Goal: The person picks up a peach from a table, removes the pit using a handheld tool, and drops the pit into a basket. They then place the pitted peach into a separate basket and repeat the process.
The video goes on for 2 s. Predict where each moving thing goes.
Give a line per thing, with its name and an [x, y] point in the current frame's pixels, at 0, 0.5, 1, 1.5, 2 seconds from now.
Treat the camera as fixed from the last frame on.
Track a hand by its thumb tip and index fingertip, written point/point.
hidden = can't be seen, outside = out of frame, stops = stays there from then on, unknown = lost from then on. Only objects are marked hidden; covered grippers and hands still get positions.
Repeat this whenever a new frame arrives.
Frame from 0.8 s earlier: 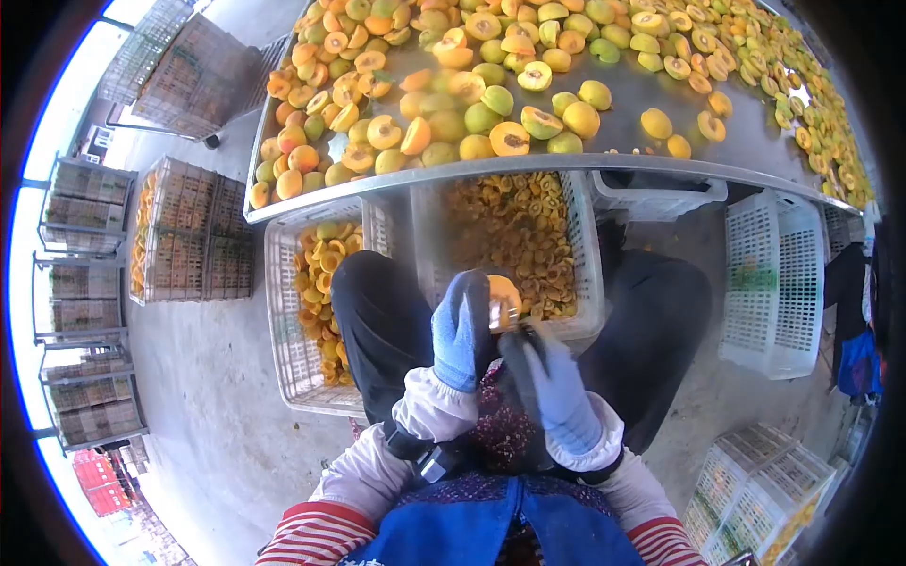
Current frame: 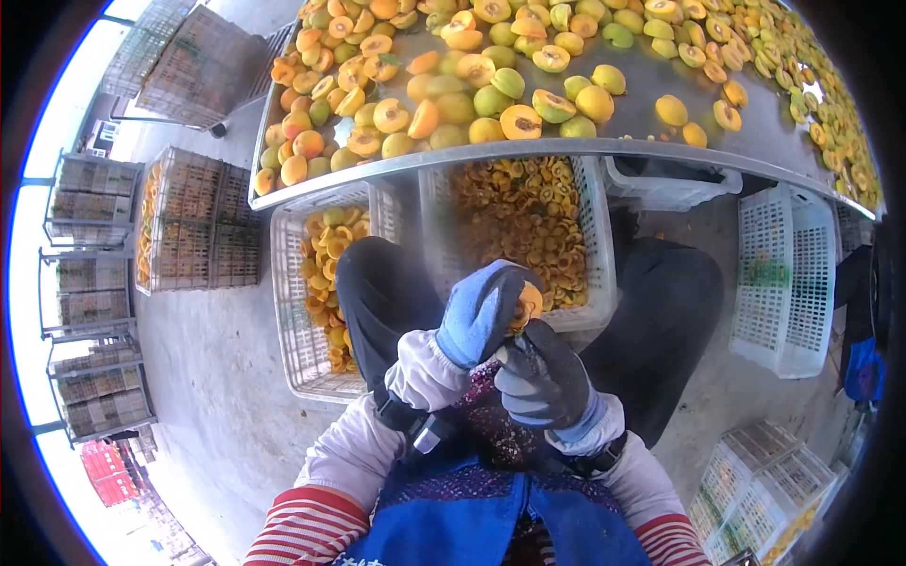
orange peach half: [524, 304] [312, 236] hidden hidden hidden
orange peach half: [423, 119] [423, 119] [443, 110] [525, 243] [519, 275]
metal pitting tool: [518, 337] [515, 293] [533, 262] [568, 243] [520, 295]
left hand: [516, 285]/[530, 287] [330, 219]/[313, 209] [456, 135]/[442, 104] [521, 273]/[502, 213] [494, 263]/[495, 251]
right hand: [535, 320]/[514, 365] [530, 293]/[507, 318] [544, 265]/[512, 283] [538, 262]/[528, 255] [520, 339]/[530, 301]

